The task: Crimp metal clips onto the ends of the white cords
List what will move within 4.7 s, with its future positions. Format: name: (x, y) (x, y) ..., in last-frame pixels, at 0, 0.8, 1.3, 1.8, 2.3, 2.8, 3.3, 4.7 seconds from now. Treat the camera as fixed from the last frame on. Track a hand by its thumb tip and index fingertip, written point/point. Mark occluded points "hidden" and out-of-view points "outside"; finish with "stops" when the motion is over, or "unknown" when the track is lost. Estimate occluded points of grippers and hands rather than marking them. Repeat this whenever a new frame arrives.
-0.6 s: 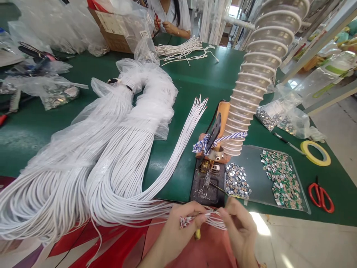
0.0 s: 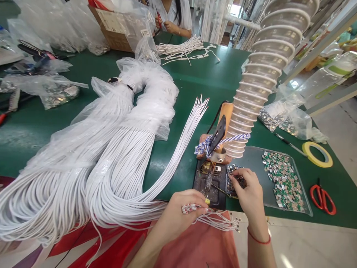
bunch of white cords: (189, 208) (189, 209) (187, 205) (186, 203) (185, 203) (187, 202) stops
small yellow tool: (208, 201) (207, 203) (205, 200) (204, 198) (204, 198) (202, 193) (203, 193) (202, 196)
small metal clip: hidden (231, 176) (213, 202) (207, 200) (208, 199) (212, 196) (207, 196) (206, 197)
left hand: (207, 208)/(211, 211) (207, 206)/(209, 213) (205, 201)/(207, 209) (201, 200)/(200, 208) (199, 200)/(199, 208) (198, 195)/(199, 205) stops
right hand: (232, 175)/(231, 178) (232, 174)/(232, 176) (218, 200)/(217, 202) (209, 200)/(206, 204) (213, 199)/(209, 203) (218, 196)/(217, 201) (212, 199)/(213, 205) (211, 202)/(211, 209)

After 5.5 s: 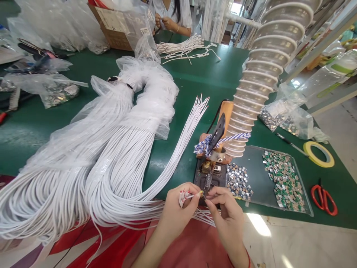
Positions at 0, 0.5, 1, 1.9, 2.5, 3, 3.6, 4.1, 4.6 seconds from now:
bunch of white cords: (184, 197) (183, 196) (184, 196) (199, 227) (186, 235) (171, 227) (188, 228) (188, 232) (185, 235)
small yellow tool: (201, 193) (201, 192) (202, 193) (209, 242) (190, 263) (177, 252) (195, 255) (204, 245) (207, 242)
left hand: (198, 193)/(200, 202) (199, 192)/(200, 201) (201, 192)/(201, 201) (218, 219)/(217, 237) (200, 236)/outside (182, 226)/(191, 259) (210, 230)/(206, 257) (215, 229)/(208, 240) (212, 228)/(210, 246)
right hand: (209, 200)/(209, 206) (209, 198)/(208, 204) (209, 197)/(208, 204) (214, 229)/(210, 231) (240, 226)/(234, 229) unknown

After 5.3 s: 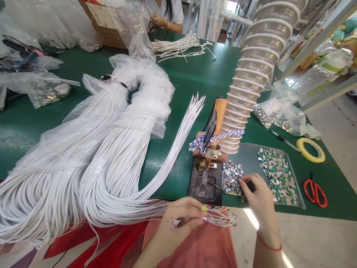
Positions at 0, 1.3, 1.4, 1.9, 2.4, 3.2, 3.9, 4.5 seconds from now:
bunch of white cords: (175, 223) (182, 202) (182, 202) (181, 203) (181, 198) (181, 207) (197, 237) (180, 225)
small yellow tool: (205, 208) (198, 189) (198, 189) (198, 190) (198, 190) (200, 200) (194, 223) (188, 245)
small metal clip: (240, 179) (206, 193) (202, 193) (209, 194) (202, 194) (207, 202) hidden hidden
left hand: (204, 219)/(208, 218) (193, 191)/(195, 202) (193, 191)/(195, 202) (193, 192)/(195, 203) (194, 192)/(195, 201) (198, 202)/(197, 212) (212, 237)/(231, 234) (198, 213)/(199, 233)
right hand: (241, 179)/(241, 183) (209, 195)/(210, 202) (207, 195)/(208, 202) (213, 195)/(212, 201) (207, 197)/(206, 202) (213, 202)/(214, 208) (199, 236)/(193, 233) (240, 213)/(237, 214)

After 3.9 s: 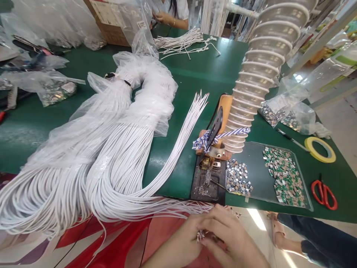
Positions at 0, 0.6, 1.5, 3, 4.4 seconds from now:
bunch of white cords: (200, 235) (183, 223) hidden (179, 221) (185, 220)
small yellow tool: (196, 221) (190, 243) hidden (211, 215) (205, 203)
small metal clip: hidden hidden hidden (228, 176) (208, 206)
left hand: (215, 235)/(234, 233) (201, 211)/(202, 231) unknown
right hand: (202, 234)/(195, 231) (244, 213)/(240, 214) (214, 241)/(210, 241) (231, 178)/(228, 182) (210, 207)/(208, 208)

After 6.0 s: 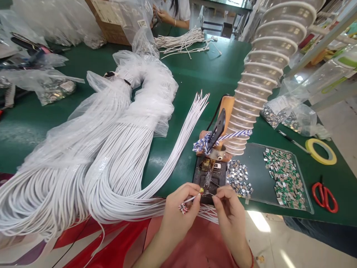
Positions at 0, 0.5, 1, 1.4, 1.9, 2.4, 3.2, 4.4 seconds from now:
bunch of white cords: (184, 207) (183, 203) (180, 204) (181, 204) (181, 207) (202, 248) (184, 228) (190, 233)
small yellow tool: (201, 191) (200, 189) (201, 190) (201, 190) (200, 193) (204, 206) (210, 231) (220, 227)
small metal clip: (211, 195) (205, 193) (205, 193) (205, 194) (204, 197) (244, 267) hidden hidden
left hand: (198, 193)/(200, 203) (198, 192)/(200, 200) (197, 193)/(200, 201) (198, 192)/(201, 201) (199, 196)/(201, 205) (222, 239)/(232, 241) (212, 226)/(207, 229) (216, 228)/(219, 239)
right hand: (215, 197)/(215, 202) (210, 197)/(209, 202) (209, 197)/(209, 205) (208, 196)/(208, 202) (208, 200)/(209, 207) (234, 227)/(233, 228) (213, 227)/(211, 232) (241, 178)/(238, 179)

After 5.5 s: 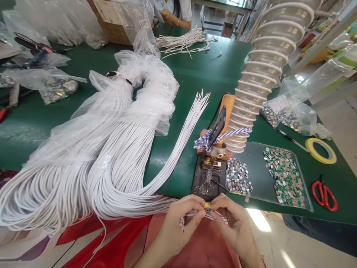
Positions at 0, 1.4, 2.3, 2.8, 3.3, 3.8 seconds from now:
bunch of white cords: (183, 223) (184, 204) (183, 202) (182, 198) stops
small yellow tool: (207, 206) (202, 188) stops
small metal clip: (210, 210) (207, 191) (205, 193) stops
left hand: (203, 210)/(204, 219) (198, 192)/(202, 199) stops
right hand: (212, 211)/(209, 213) (211, 193)/(212, 200) (210, 195)/(210, 202) (209, 192)/(209, 199) (208, 192)/(209, 200) (208, 194)/(208, 203)

